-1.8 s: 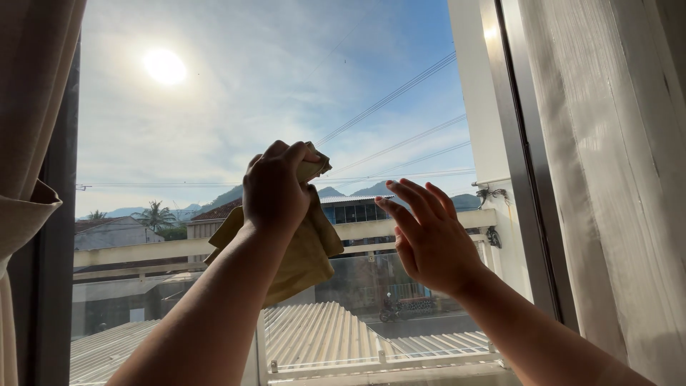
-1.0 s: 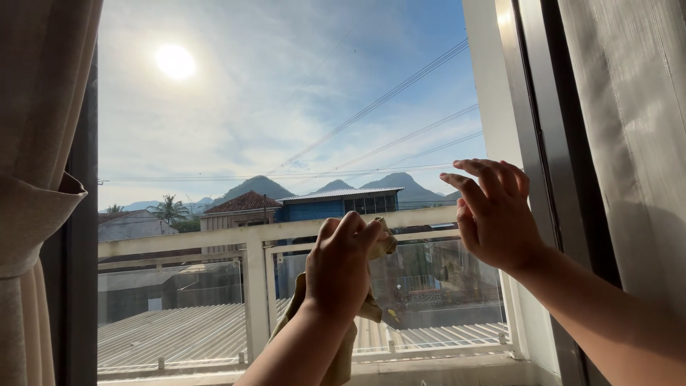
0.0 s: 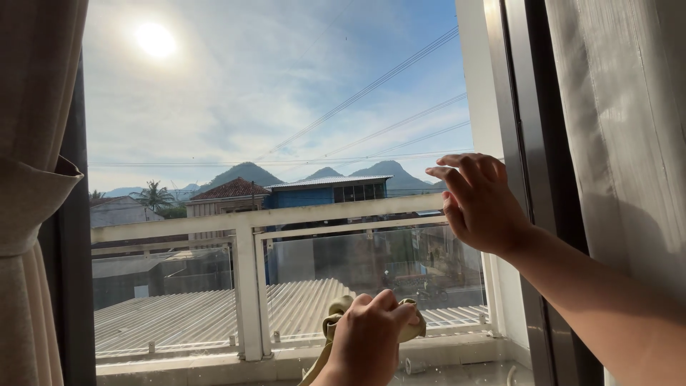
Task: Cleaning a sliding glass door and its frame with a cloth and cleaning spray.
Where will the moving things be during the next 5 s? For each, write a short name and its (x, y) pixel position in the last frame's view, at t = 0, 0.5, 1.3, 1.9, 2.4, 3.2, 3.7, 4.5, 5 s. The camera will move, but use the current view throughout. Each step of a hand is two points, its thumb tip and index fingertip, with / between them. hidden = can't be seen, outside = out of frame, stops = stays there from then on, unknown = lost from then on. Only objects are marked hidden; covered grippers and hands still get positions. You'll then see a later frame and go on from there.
olive green cleaning cloth: (343, 324) (387, 258) (400, 326) (440, 266) (465, 245) (496, 285) (513, 227) (480, 326) (516, 230)
left hand: (397, 327)/(414, 314) (394, 181)/(406, 162) (459, 310)/(480, 297) (457, 194)/(473, 172) (491, 185)/(507, 168) (515, 210)/(519, 203) (531, 136)/(530, 127) (560, 317)/(564, 311) (538, 152)/(540, 141)
right hand: (450, 197)/(433, 171) (482, 188)/(464, 159) (499, 174)/(477, 146) (497, 170)/(496, 135) (546, 146)/(544, 114) (550, 138)/(549, 114) (581, 140)/(574, 109) (560, 147)/(565, 118) (565, 150)/(561, 120)

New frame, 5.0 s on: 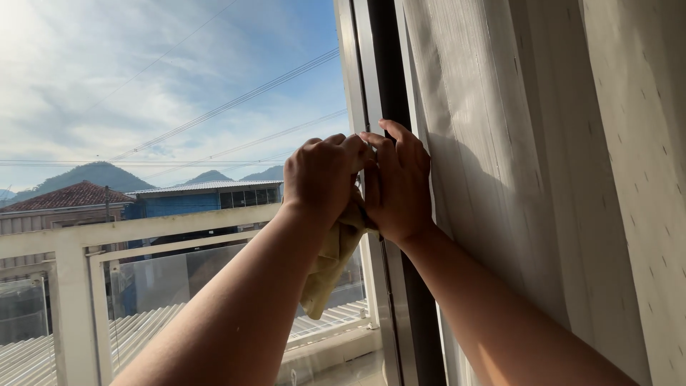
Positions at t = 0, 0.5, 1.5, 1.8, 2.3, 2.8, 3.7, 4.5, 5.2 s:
olive green cleaning cloth: (338, 241) (299, 338) (282, 301) (300, 370) (352, 285) (338, 321) outside (129, 351) outside
left hand: (355, 164)/(355, 153) (368, 307)/(376, 286) (358, 259)/(365, 241) (372, 347)/(377, 349) (362, 197)/(366, 191) (361, 267)/(375, 228) (281, 285)/(263, 234) outside/(3, 314) outside
right hand: (370, 163)/(367, 135) (366, 169)/(360, 141) (393, 232)/(393, 186) (390, 227)/(391, 185) (387, 229)/(389, 186) (389, 230)/(385, 194) (285, 264)/(299, 216) (10, 356)/(37, 260) outside

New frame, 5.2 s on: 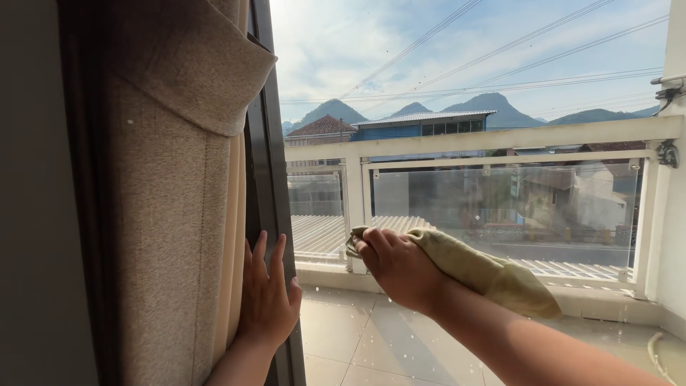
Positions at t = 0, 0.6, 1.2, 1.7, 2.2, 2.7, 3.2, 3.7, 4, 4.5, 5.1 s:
olive green cleaning cloth: (456, 263) (407, 188) (403, 341) (347, 222) (372, 331) (314, 212) (342, 320) (320, 166) (357, 255) (302, 211) (317, 333)
left hand: (293, 281)/(282, 233) (274, 281)/(270, 237) (256, 270)/(249, 226) (250, 273)/(252, 230) (243, 275)/(249, 229) (246, 277)/(249, 232) (256, 266)/(249, 231) (258, 273)/(249, 235) (258, 275)/(246, 236) (258, 276)/(247, 238) (252, 279)/(244, 238)
right hand: (373, 259)/(360, 240) (353, 185)/(333, 171) (330, 366)/(325, 352) (311, 179)/(294, 154) (299, 345)/(296, 334) (283, 162)/(283, 141) (312, 357)/(307, 343) (295, 122)/(303, 108) (290, 268)/(283, 250) (275, 157)/(284, 145) (279, 293)/(280, 288)

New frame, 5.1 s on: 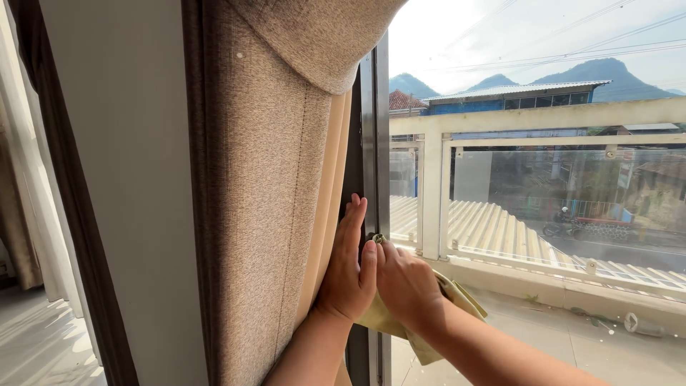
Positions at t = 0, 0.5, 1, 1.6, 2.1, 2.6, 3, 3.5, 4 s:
olive green cleaning cloth: (423, 309) (412, 185) (441, 307) (432, 195) (450, 329) (423, 167) (450, 360) (446, 232) (431, 256)
left hand: (369, 242)/(361, 200) (368, 238)/(360, 198) (371, 248)/(356, 201) (360, 248)/(357, 203) (379, 267)/(361, 216) (398, 293)/(366, 240) (399, 298)/(367, 243) (412, 310)/(377, 258) (414, 319)/(383, 268)
right hand: (382, 263)/(384, 257) (392, 139)/(384, 109) (399, 319)/(380, 301) (389, 184)/(402, 144) (405, 337)/(399, 327) (412, 142)/(427, 123) (410, 369)/(407, 357) (425, 193)/(425, 178) (419, 255)/(430, 249)

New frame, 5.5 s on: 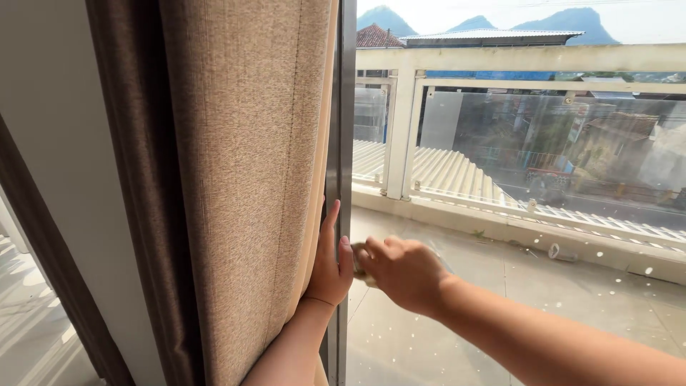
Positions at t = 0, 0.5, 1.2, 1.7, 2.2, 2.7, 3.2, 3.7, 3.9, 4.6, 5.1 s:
olive green cleaning cloth: (381, 263) (413, 252) (387, 270) (422, 288) (424, 180) (411, 272) (459, 171) (436, 172) (412, 189) (438, 224) (435, 176)
left hand: (341, 238)/(335, 200) (368, 195)/(377, 191) (382, 185)/(389, 195) (338, 181)/(337, 173) (343, 225)/(342, 186) (308, 216)/(331, 202) (293, 202)/(327, 186) (283, 193)/(328, 179) (294, 202)/(325, 183) (306, 219)/(327, 208) (360, 225)/(371, 190)
right hand: (374, 275)/(368, 253) (390, 236)/(387, 182) (375, 250)/(400, 225) (438, 170)/(426, 191) (388, 161)/(391, 124) (377, 297)/(364, 287) (429, 159)/(415, 90) (405, 168)/(390, 144) (380, 174)/(354, 147) (400, 181)/(382, 163) (417, 163)/(392, 127)

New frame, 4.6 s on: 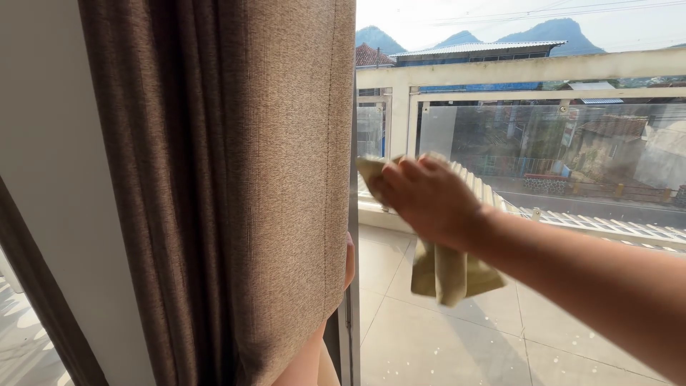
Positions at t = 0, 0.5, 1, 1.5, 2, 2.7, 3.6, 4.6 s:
olive green cleaning cloth: (437, 236) (430, 189) (450, 303) (525, 144) (536, 188) (490, 280) (464, 292) (504, 244)
left hand: (307, 237)/(327, 225) (361, 241)/(368, 206) (353, 239)/(359, 206) (355, 239)/(356, 205) (374, 239)/(376, 206) (377, 246)/(374, 210) (357, 254)/(366, 217) (466, 163)/(484, 159)
right hand: (396, 195)/(378, 179) (412, 177)/(384, 145) (433, 330)/(426, 312) (484, 93)/(478, 61) (492, 151)/(482, 116) (431, 269)/(417, 251) (402, 300)/(393, 285) (558, 181)/(526, 181)

